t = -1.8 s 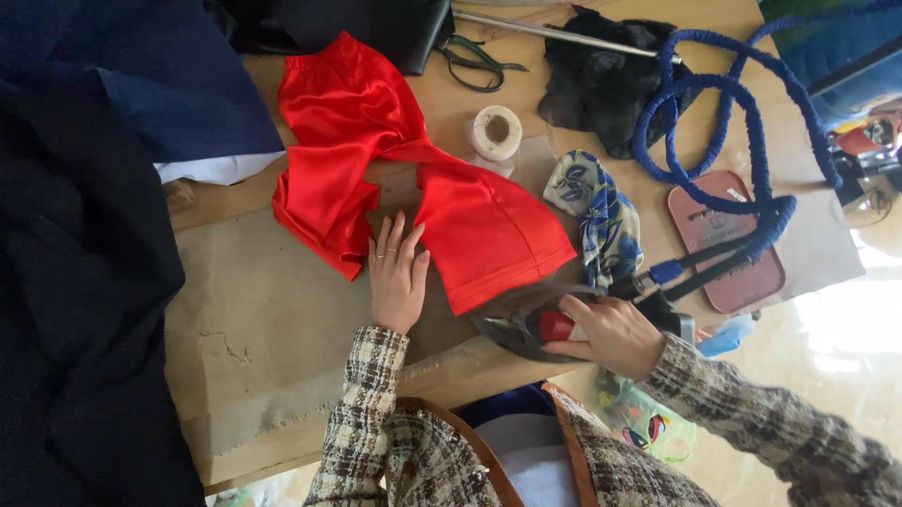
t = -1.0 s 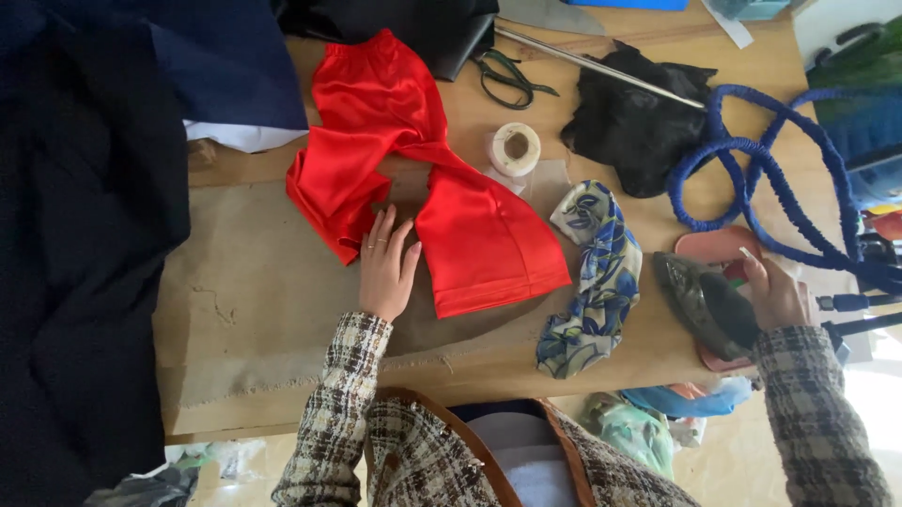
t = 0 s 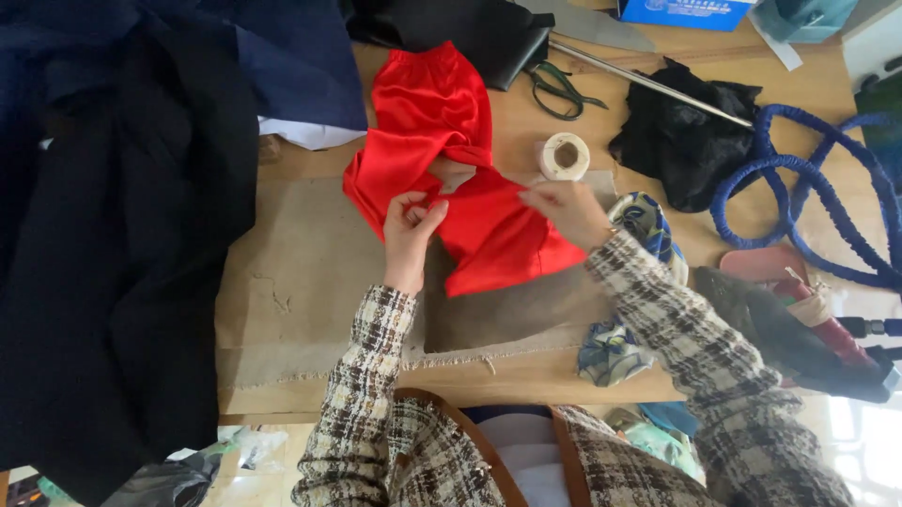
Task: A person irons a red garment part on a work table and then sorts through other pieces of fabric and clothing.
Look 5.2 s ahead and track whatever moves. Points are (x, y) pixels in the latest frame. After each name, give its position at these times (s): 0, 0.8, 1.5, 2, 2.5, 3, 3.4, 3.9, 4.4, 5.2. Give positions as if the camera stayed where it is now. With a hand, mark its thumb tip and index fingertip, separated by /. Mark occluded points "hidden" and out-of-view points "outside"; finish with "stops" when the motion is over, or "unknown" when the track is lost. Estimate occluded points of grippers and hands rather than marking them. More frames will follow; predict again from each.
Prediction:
steam iron with red handle: (792, 332) (792, 332) (792, 332) (792, 332) (793, 325) (688, 298) (612, 262) (621, 269) (617, 254) (613, 262)
red satin garment: (451, 176) (486, 177) (467, 175) (479, 167) stops
left hand: (444, 204)/(424, 197) (486, 184)/(493, 176) (484, 236)/(464, 190) (527, 339)/(541, 297) (519, 347)/(527, 295) (521, 344)/(521, 302) (518, 341)/(521, 301) (521, 339)/(520, 301) (488, 305)/(489, 287) (461, 273)/(449, 257)
right hand: (520, 197)/(521, 203) (608, 149)/(594, 147) (582, 235)/(595, 201) (589, 293)/(586, 252) (776, 302)/(791, 273) (678, 279)/(691, 278) (581, 268)/(607, 242) (602, 281)/(626, 249) (590, 264)/(617, 234) (584, 289)/(605, 247)

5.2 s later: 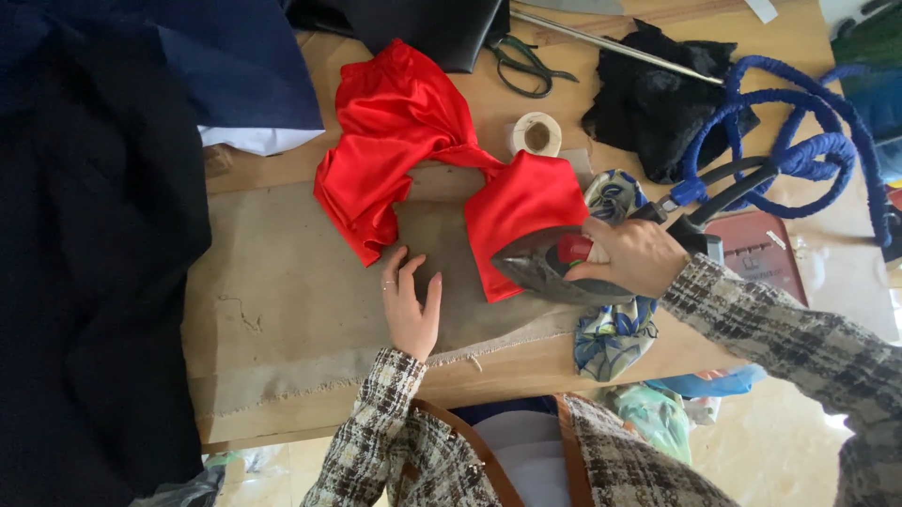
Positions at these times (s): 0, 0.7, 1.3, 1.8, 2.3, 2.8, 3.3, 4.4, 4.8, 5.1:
steam iron with red handle: (589, 263) (616, 263) (590, 273) (593, 289) (597, 288) (609, 305) (736, 321) (781, 302) (783, 310) (783, 310)
blue floral cloth: (616, 310) (616, 310) (616, 310) (616, 310) (616, 310) (616, 310) (616, 310) (616, 310) (616, 310) (624, 263)
left hand: (437, 276)/(423, 259) (437, 276)/(423, 259) (440, 277)/(423, 260) (438, 277)/(424, 259) (435, 276)/(424, 258) (435, 277)/(427, 260) (442, 270)/(426, 250) (469, 254)/(483, 232) (474, 212)/(475, 166) (434, 239)/(430, 199)
right hand: (565, 283)/(583, 236) (600, 259)/(630, 232) (571, 282)/(593, 254) (573, 315)/(591, 281) (574, 320)/(590, 277) (600, 343)/(593, 295) (733, 296)/(732, 287) (749, 282)/(755, 270) (651, 299)/(668, 277) (635, 272)/(648, 268)

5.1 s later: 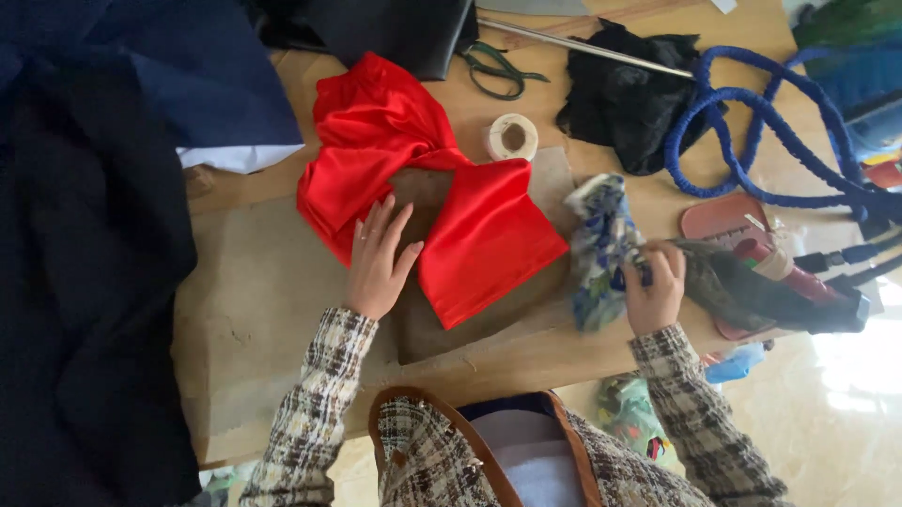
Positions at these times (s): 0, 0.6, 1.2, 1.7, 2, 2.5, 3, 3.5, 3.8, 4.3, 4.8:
red satin garment: (423, 176) (423, 176) (423, 176) (423, 176) (423, 178) (440, 184) (425, 180) (445, 122) (427, 169) stops
blue floral cloth: (606, 253) (512, 260) (589, 262) (611, 254) (607, 244) stops
left hand: (420, 244)/(413, 205) (433, 276)/(441, 247) (430, 275)/(440, 247) (514, 316)/(502, 269) (526, 306)/(513, 272) (551, 285)/(546, 250) (487, 262)/(498, 234) (369, 78)/(404, 13) (463, 271)/(484, 240) (500, 347)/(494, 291) (491, 350)/(482, 301)
right hand: (621, 263)/(634, 258) (470, 330)/(457, 291) (577, 277)/(572, 252) (571, 276)/(588, 246) (551, 256)/(559, 240) (607, 239)/(604, 228) (557, 262)/(583, 250) (612, 71)/(608, 34) (577, 237)/(561, 206) (550, 298)/(548, 251) (736, 268)/(749, 232)

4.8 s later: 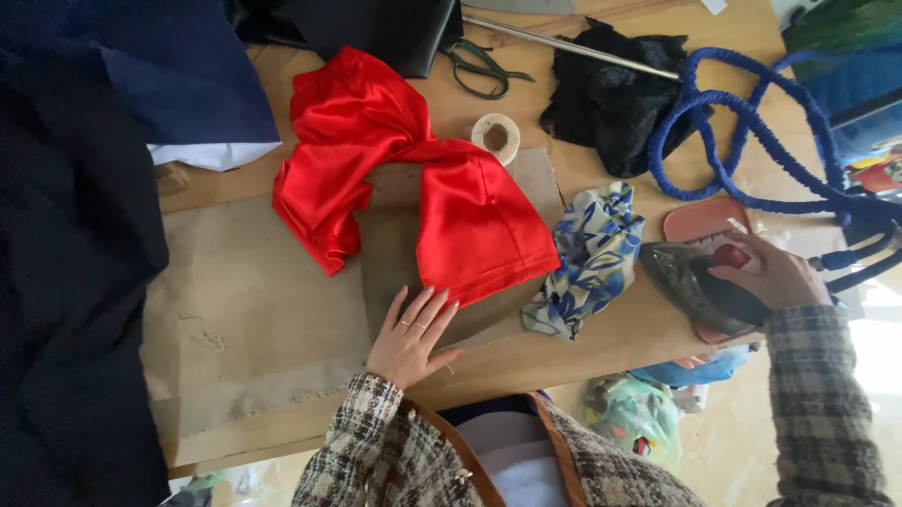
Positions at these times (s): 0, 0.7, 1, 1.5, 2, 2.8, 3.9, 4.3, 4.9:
steam iron with red handle: (730, 286) (553, 298) (533, 291) (533, 297) (519, 297) (544, 292) (681, 318) (744, 271) (749, 273)
red satin garment: (411, 163) (411, 163) (411, 163) (411, 163) (411, 163) (411, 163) (411, 163) (411, 163) (407, 192)
left hand: (466, 349)/(457, 300) (456, 345)/(446, 308) (445, 349)/(441, 311) (443, 346)/(440, 312) (388, 327)/(386, 312) (340, 295)/(328, 284) (338, 291)/(331, 283) (383, 242)/(372, 238) (455, 275)/(442, 252)
right hand: (714, 269)/(728, 234) (543, 293)/(570, 268) (528, 281)/(556, 256) (528, 289)/(555, 266) (510, 308)/(535, 273) (538, 298)/(563, 268) (684, 298)/(690, 286) (756, 226)/(760, 243) (558, 195)/(547, 169)

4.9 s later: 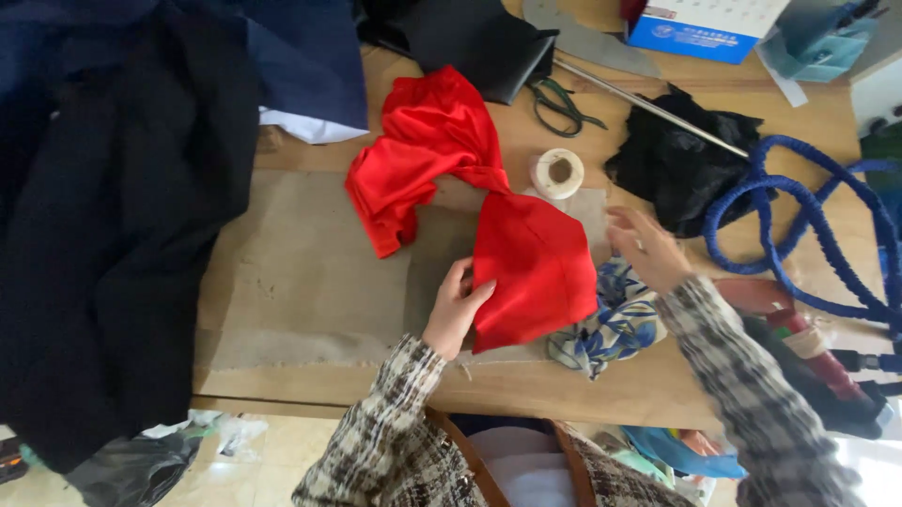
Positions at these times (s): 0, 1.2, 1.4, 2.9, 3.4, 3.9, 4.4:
red satin garment: (472, 197) (479, 170) (500, 278) (463, 114) outside stops
brown pressing pad: (472, 289) (472, 289) (472, 289) (472, 289) (472, 289) (486, 278) (498, 278)
large black garment: (124, 253) (124, 253) (124, 253) (124, 253) (124, 253) (72, 268) (57, 276)
left hand: (501, 280)/(492, 258) (428, 260)/(443, 249) (405, 190)/(405, 186) (301, 234)/(307, 226) (289, 219)/(294, 215) (266, 99)/(193, 38) (193, 71)/(183, 75)
right hand: (612, 233)/(606, 208) (557, 115)/(551, 126) (534, 316)/(517, 312) (494, 161)/(491, 167) (495, 225)/(508, 212) (528, 248)/(542, 229) (554, 259)/(559, 235)

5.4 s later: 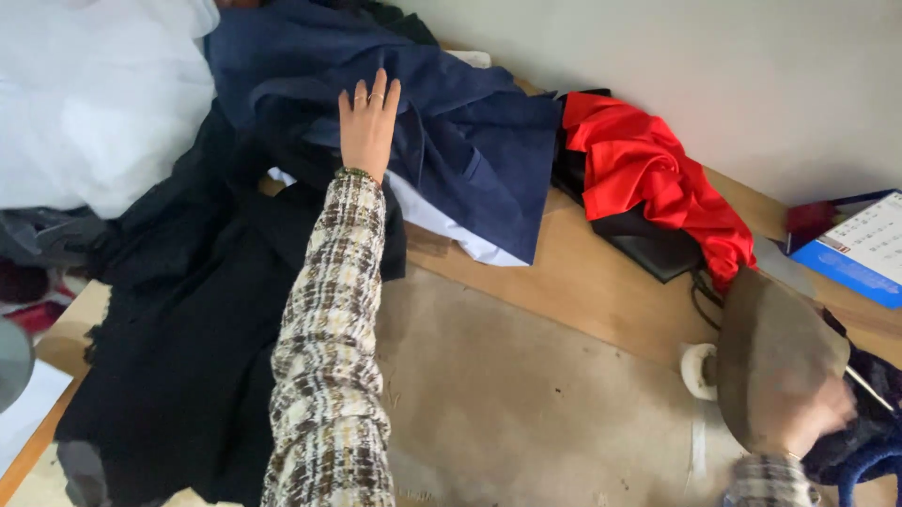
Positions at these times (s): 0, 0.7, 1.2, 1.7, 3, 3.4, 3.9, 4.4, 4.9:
brown pressing pad: (778, 359) (800, 394) stops
navy blue jacket: (409, 120) (445, 111) (564, 213) (577, 236) (563, 291) (567, 321) (556, 312) (566, 327) (560, 328)
left hand: (381, 110)/(395, 84) (469, 46)/(441, 38) (563, 179)/(560, 166) (623, 287)/(585, 290) (444, 345)/(415, 330) (415, 366)/(424, 350) (423, 373)/(415, 357) (426, 412)/(392, 382) (425, 407)/(404, 399)
right hand: (779, 370)/(801, 362) (682, 223)/(689, 226) unknown

